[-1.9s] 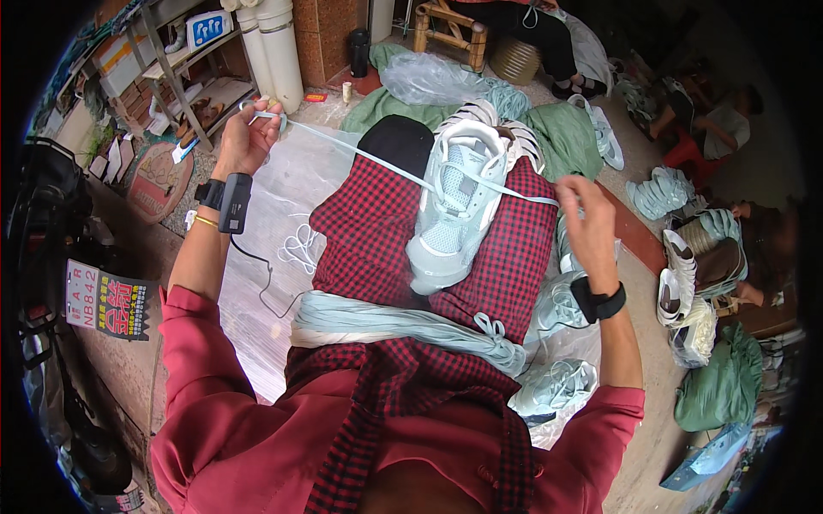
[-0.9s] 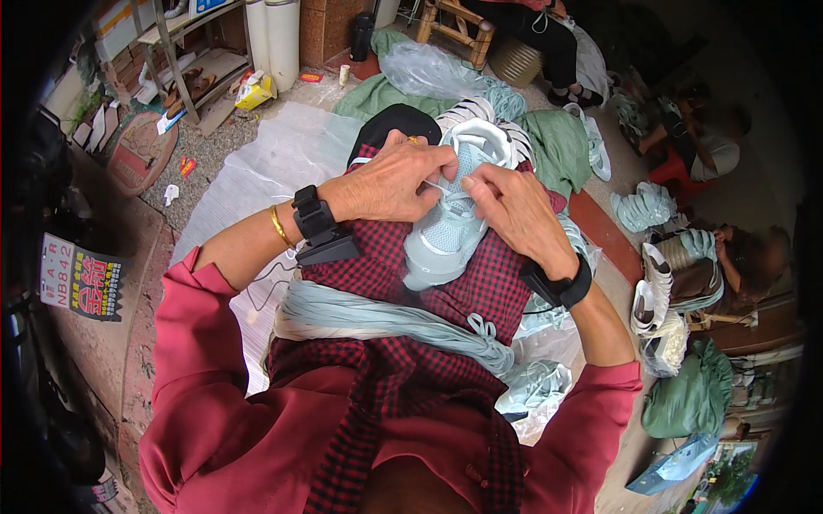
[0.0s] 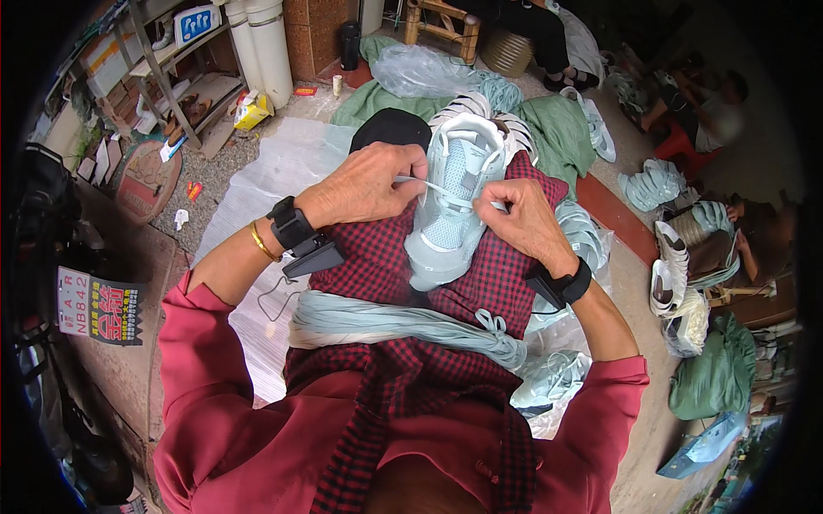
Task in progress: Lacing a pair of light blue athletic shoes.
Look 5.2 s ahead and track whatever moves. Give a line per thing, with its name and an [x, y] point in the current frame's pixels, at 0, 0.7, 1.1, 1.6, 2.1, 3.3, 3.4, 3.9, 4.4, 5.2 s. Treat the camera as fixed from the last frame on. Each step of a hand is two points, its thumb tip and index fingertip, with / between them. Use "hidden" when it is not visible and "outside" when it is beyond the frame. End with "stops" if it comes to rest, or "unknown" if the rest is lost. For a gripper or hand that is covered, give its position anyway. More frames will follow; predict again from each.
light blue athletic shoe: [453, 206] [450, 205] [450, 205] [455, 208] [450, 202] [440, 202] [440, 202] [443, 200] [446, 201] [439, 196]
light blue flat shoelace: [450, 198] [449, 198] [451, 197] [466, 183] [467, 178] [431, 194] [429, 192] [453, 196] [457, 198] [452, 192]
left hand: [414, 184]/[412, 177] [412, 180]/[401, 182] [411, 178]/[400, 180] [446, 207]/[450, 202] [449, 209]/[455, 203] [228, 120]/[231, 119] [231, 127]/[234, 124] [428, 187]/[416, 178] [429, 192]/[416, 191] [420, 183]/[408, 182]
right hand: [482, 205]/[497, 210] [496, 201]/[504, 205] [494, 200]/[498, 204] [472, 143]/[473, 169] [482, 159]/[477, 176] [531, 201]/[529, 215] [531, 201]/[528, 216] [525, 201]/[522, 219] [527, 204]/[526, 222] [523, 198]/[522, 217]

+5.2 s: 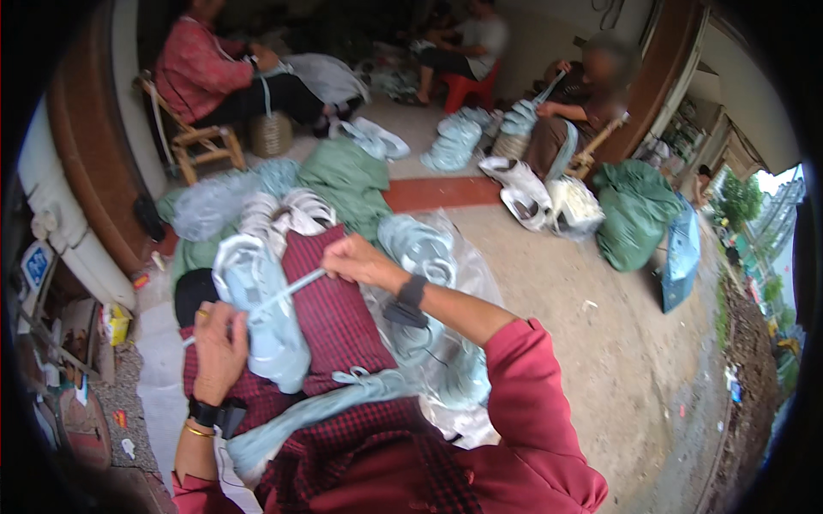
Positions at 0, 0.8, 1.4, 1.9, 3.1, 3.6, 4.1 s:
light blue flat shoelace: [267, 305] [277, 297] [279, 299] [274, 303] [256, 316] [267, 304] [227, 347]
left hand: [241, 316]/[233, 321] [245, 311]/[237, 317] [255, 309]/[246, 316] [245, 320]/[241, 312] [127, 339]/[134, 328] unknown
right hand: [324, 264]/[336, 278] [327, 260]/[337, 275] [333, 259]/[343, 273] [316, 248]/[328, 271] [318, 287]/[318, 279] [532, 192]/[533, 186] [581, 194]/[577, 181]

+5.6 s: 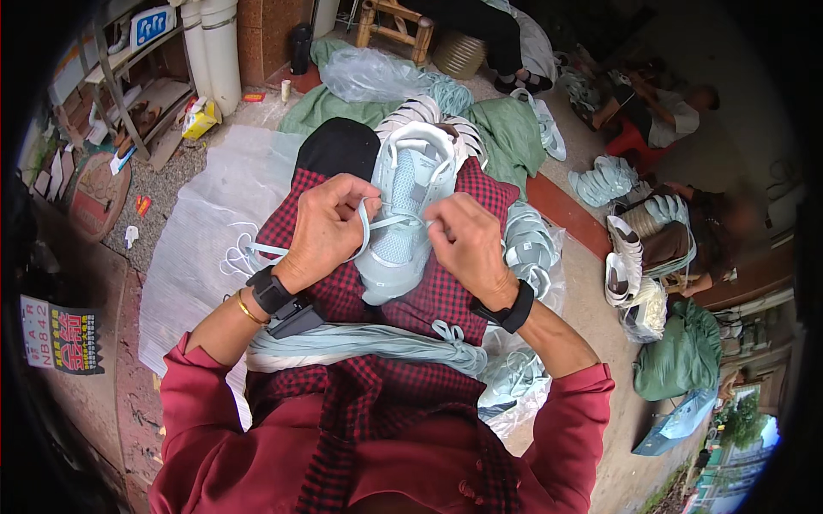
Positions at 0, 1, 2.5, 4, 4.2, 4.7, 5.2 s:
light blue athletic shoe: [403, 216] [404, 214] [407, 213] [376, 211] [374, 207] [396, 213] [400, 209]
light blue flat shoelace: [391, 222] [398, 218] [408, 215] [408, 222] [404, 210] [411, 213] [402, 193]
left hand: [376, 202]/[373, 197] [376, 199]/[375, 193] [369, 184]/[381, 173] [406, 200]/[404, 194] [378, 132]/[380, 135] [438, 148]/[435, 142] [164, 113]/[158, 108]
right hand: [438, 222]/[434, 214] [433, 219]/[434, 203] [519, 150]/[527, 140] [428, 230]/[436, 205] [438, 204]/[432, 192] [427, 157]/[421, 163] [590, 196]/[577, 200]

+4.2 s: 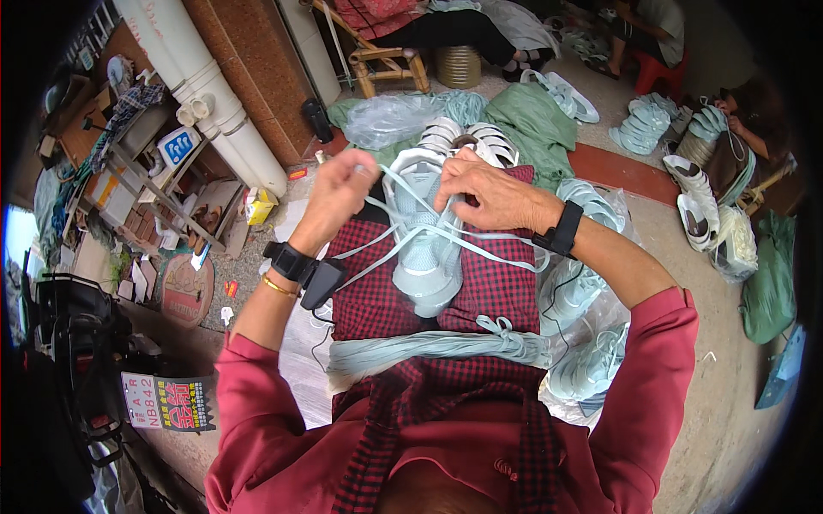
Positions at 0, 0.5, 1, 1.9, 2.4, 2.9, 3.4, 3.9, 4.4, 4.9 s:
light blue athletic shoe: [424, 234] [447, 233] [452, 228] [448, 229] [447, 230] [445, 229] [445, 231] [449, 230] [439, 230] [433, 232]
left hand: [379, 171]/[383, 173] [418, 165]/[415, 161] [220, 209]/[214, 207] [408, 248]/[385, 242] [401, 241]/[396, 235] [395, 224]/[394, 217] [321, 203]/[319, 204] [425, 194]/[417, 177] [415, 189]/[403, 178] [409, 245]/[398, 235]
right hand: [455, 211]/[447, 203] [423, 175]/[426, 181] [616, 145]/[609, 155] [466, 237]/[477, 224] [473, 259]/[471, 246] [475, 206]/[453, 189] [471, 216]/[446, 199] [462, 214]/[468, 204] [450, 209]/[461, 206] [457, 201]/[469, 202]

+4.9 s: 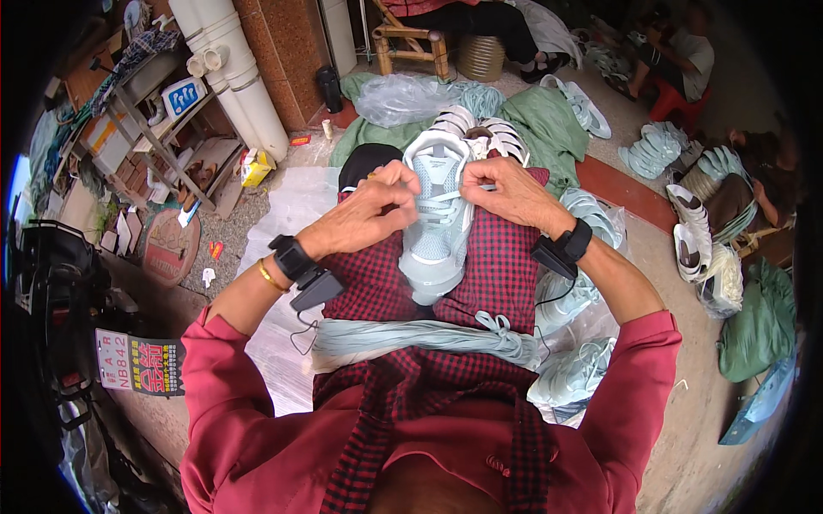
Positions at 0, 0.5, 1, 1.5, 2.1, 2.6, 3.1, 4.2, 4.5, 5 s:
light blue flat shoelace: [438, 202] [443, 196] [443, 205] [440, 201] [434, 200] [423, 211] [438, 208] [452, 206] [451, 207] [429, 192]
left hand: [414, 228]/[404, 216] [406, 206]/[398, 195] [411, 196]/[406, 189] [404, 194]/[400, 187] [179, 180]/[183, 170] [73, 210]/[70, 192] [361, 169]/[365, 159] [427, 191]/[443, 190] [439, 195]/[442, 196] [356, 168]/[349, 168]
right hand: [469, 191]/[481, 195] [496, 173]/[503, 187] [482, 210]/[499, 223] [472, 210]/[476, 197] [641, 202]/[632, 185] [756, 244]/[759, 225] [499, 193]/[497, 188] [467, 203]/[460, 181] [470, 202]/[472, 192] [474, 191]/[469, 182]

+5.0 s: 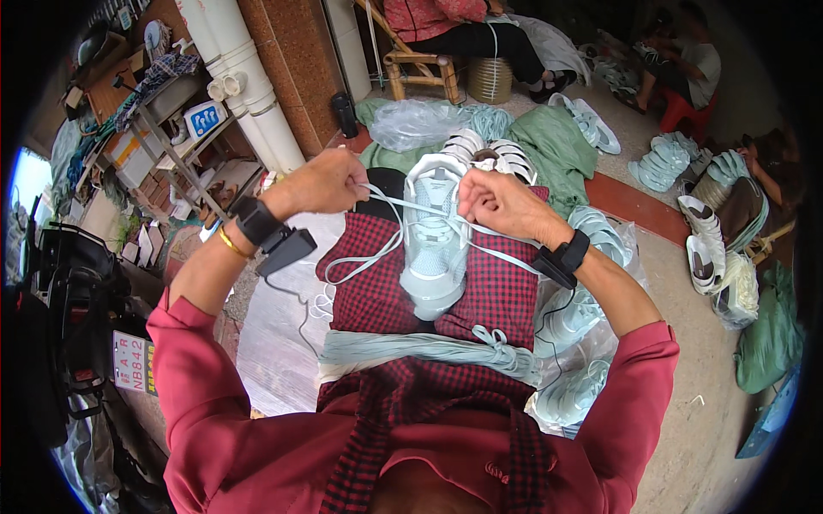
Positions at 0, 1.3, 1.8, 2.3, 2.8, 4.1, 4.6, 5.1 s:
light blue flat shoelace: [427, 213] [441, 227] [439, 224] [448, 222] [419, 235] [416, 223] [414, 234] [426, 226]
left hand: [358, 193]/[352, 194] [437, 224]/[433, 220] [437, 216]/[438, 221] [438, 222]/[440, 227] [382, 209]/[379, 206] [367, 197]/[367, 186] [394, 210]/[396, 201] [398, 199]/[396, 194]
right hand: [470, 210]/[465, 202] [457, 215]/[455, 211] [464, 209]/[468, 212] [462, 218]/[462, 217] [448, 219]/[449, 200] [487, 225]/[466, 214] [488, 242]/[480, 232] [473, 226]/[473, 217]

